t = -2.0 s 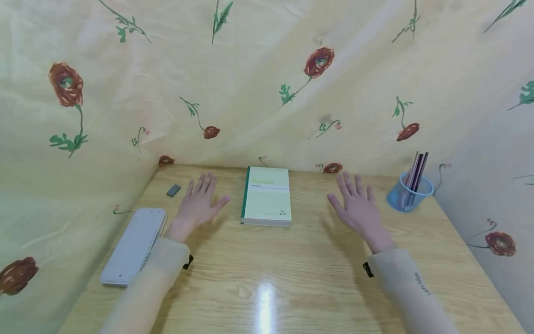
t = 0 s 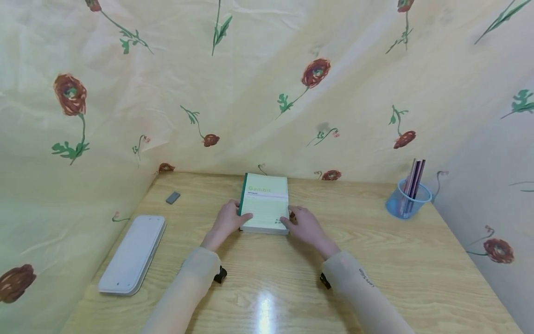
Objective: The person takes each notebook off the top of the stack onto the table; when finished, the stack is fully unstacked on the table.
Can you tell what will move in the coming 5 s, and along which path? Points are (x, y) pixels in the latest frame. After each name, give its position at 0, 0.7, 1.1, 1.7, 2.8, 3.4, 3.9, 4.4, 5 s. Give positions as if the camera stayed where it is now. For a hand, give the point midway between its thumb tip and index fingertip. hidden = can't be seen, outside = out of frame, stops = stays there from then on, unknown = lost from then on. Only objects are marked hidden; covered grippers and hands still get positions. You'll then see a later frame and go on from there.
light green Gambit notebook: (264, 201) (235, 197) (215, 195) (216, 199) stops
left hand: (255, 210) (223, 205) (204, 204) (204, 207) (205, 212) (238, 203) (253, 210) stops

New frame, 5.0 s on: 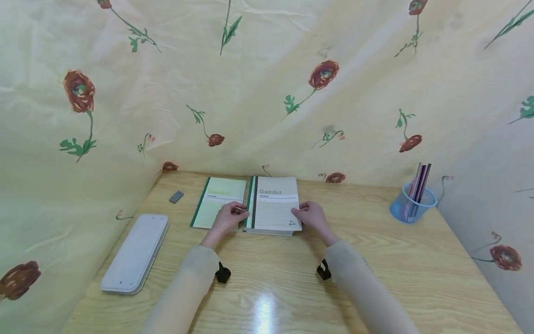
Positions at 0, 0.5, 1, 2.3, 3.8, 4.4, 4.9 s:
gray Gambit notebook: (276, 202) (302, 200) (320, 206) (317, 211) stops
light green Gambit notebook: (251, 204) (251, 204) (251, 204) (251, 204) (251, 204) (251, 204) (271, 202)
right hand: (304, 210) (329, 206) (348, 212) (346, 220) (314, 206) (294, 219) (296, 220)

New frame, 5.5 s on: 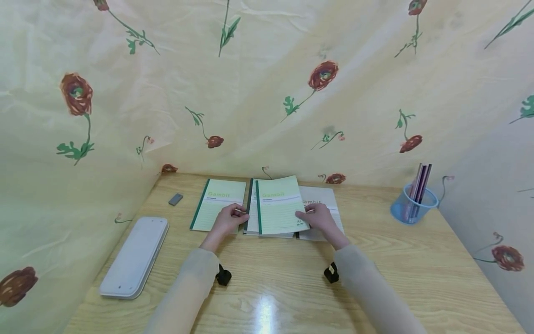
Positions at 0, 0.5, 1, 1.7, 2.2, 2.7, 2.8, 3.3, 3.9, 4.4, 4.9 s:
light green Gambit notebook: (280, 205) (310, 203) (351, 206) (372, 216) (367, 216) stops
right hand: (309, 212) (339, 209) (381, 214) (406, 224) (402, 227) (400, 229) (400, 229) (403, 228) (354, 204) (304, 211) (295, 219)

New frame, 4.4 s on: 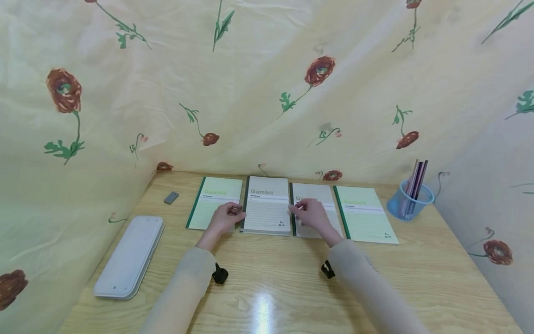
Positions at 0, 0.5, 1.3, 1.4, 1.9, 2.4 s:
gray Gambit notebook: (267, 204) (267, 204) (268, 204) (270, 204) (279, 205) (313, 214)
right hand: (301, 209) (292, 217) (296, 217) (296, 216) (308, 212) (343, 222)

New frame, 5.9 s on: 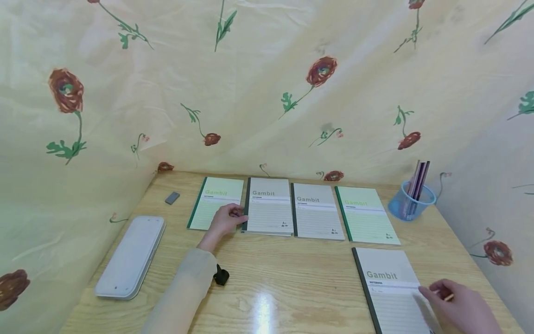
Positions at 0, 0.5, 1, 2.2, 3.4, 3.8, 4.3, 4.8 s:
gray Gambit notebook: (269, 205) (269, 205) (269, 205) (270, 206) (299, 215) (318, 236) (331, 267) (334, 285)
right hand: (431, 292) (375, 240) (320, 212) (295, 209) (327, 215) (345, 234) (359, 266) (361, 282)

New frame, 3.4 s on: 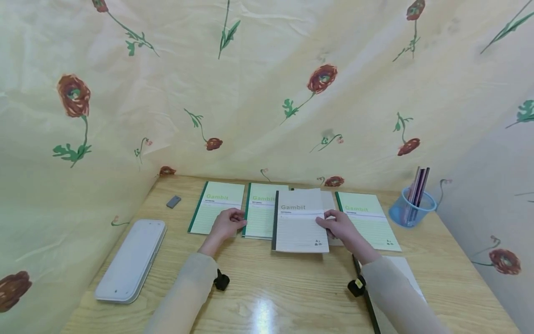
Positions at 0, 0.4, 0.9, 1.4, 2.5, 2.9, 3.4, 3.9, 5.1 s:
gray Gambit notebook: (300, 220) (318, 241) (331, 272) (334, 290) (330, 291) stops
right hand: (327, 220) (346, 239) (360, 271) (361, 287) (362, 295) (363, 295) (356, 275) (326, 241) (294, 212)

